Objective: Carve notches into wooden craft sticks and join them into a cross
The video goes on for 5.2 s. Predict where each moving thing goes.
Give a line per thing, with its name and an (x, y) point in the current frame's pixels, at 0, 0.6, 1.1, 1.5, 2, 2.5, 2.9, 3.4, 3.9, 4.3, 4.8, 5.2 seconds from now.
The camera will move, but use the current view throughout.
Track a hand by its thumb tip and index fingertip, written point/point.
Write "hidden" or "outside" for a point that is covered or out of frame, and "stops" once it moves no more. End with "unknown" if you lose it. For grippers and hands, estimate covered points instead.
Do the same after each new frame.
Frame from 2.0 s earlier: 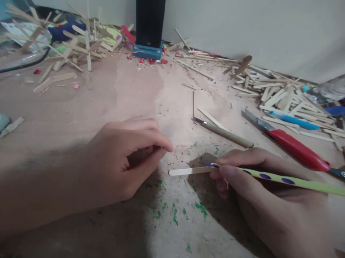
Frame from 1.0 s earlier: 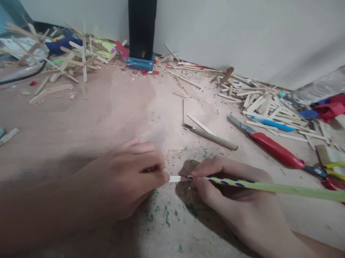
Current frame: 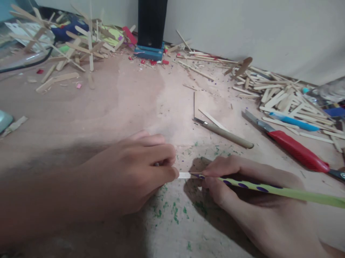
yellow-green pencil with purple spots: (280, 191) (280, 191) (281, 191) (283, 187) (282, 188) (284, 185) (276, 190) (272, 191) (275, 193) (275, 192) (285, 183) (285, 186)
right hand: (202, 171)/(203, 184) (206, 172)/(208, 187) (204, 172)/(210, 186) (205, 173)/(214, 185) (207, 174)/(215, 188) (206, 172)/(216, 184) (200, 174)/(204, 188) (200, 178)/(201, 191) (200, 176)/(200, 188) (203, 178)/(209, 189) (209, 170)/(216, 182) (206, 172)/(215, 189)

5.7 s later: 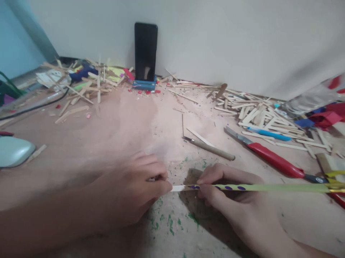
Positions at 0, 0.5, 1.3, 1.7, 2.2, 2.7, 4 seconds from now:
yellow-green pencil with purple spots: (261, 188) outside (317, 194) (281, 208) (288, 189) (291, 203) (265, 203)
wooden craft stick: (184, 188) (188, 194) (190, 196) (192, 178) (195, 177) stops
wooden craft stick: (200, 137) (200, 137) (204, 135) (187, 142) (193, 206) (195, 197) (193, 192)
left hand: (158, 183)/(171, 194) (164, 186)/(178, 196) (203, 133)/(200, 127) (178, 144)/(179, 147) (179, 198)/(178, 203) (178, 192)/(175, 195) (178, 190)/(171, 195)
right hand: (198, 184)/(205, 194) (247, 155)/(251, 169) (242, 173)/(232, 180) (224, 185)/(206, 183) (226, 170)/(216, 174) (223, 178)/(214, 178) (203, 194)/(203, 201)

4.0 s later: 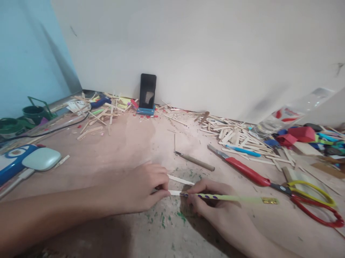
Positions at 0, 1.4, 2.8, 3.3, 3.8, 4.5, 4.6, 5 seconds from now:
yellow-green pencil with purple spots: (229, 198) (241, 194) (230, 201) (231, 200) stops
left hand: (169, 192)/(163, 196) (168, 183)/(161, 189) (169, 192)/(172, 199) (169, 192)/(172, 201) (169, 193)/(171, 200) (167, 193)/(171, 201) stops
right hand: (188, 195)/(189, 202) (197, 182)/(200, 191) (189, 196)/(188, 205) (191, 196)/(192, 204) (191, 196)/(191, 203) (190, 196)/(190, 202) (190, 196)/(190, 203) (192, 196)/(192, 205)

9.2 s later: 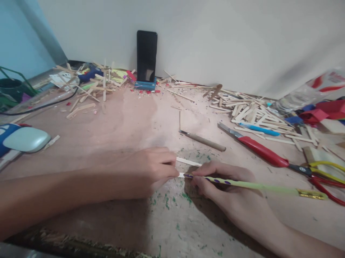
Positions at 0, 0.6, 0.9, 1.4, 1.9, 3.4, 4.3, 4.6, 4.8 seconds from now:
yellow-green pencil with purple spots: (251, 186) (253, 184) (251, 184) (251, 184) (250, 183) (258, 184) (257, 183) (258, 182) (255, 182)
right hand: (193, 175)/(193, 185) (193, 174)/(194, 182) (194, 175)/(193, 184) (194, 175)/(193, 185) (194, 176)/(194, 184) (202, 174)/(200, 183) (202, 176)/(202, 185) stops

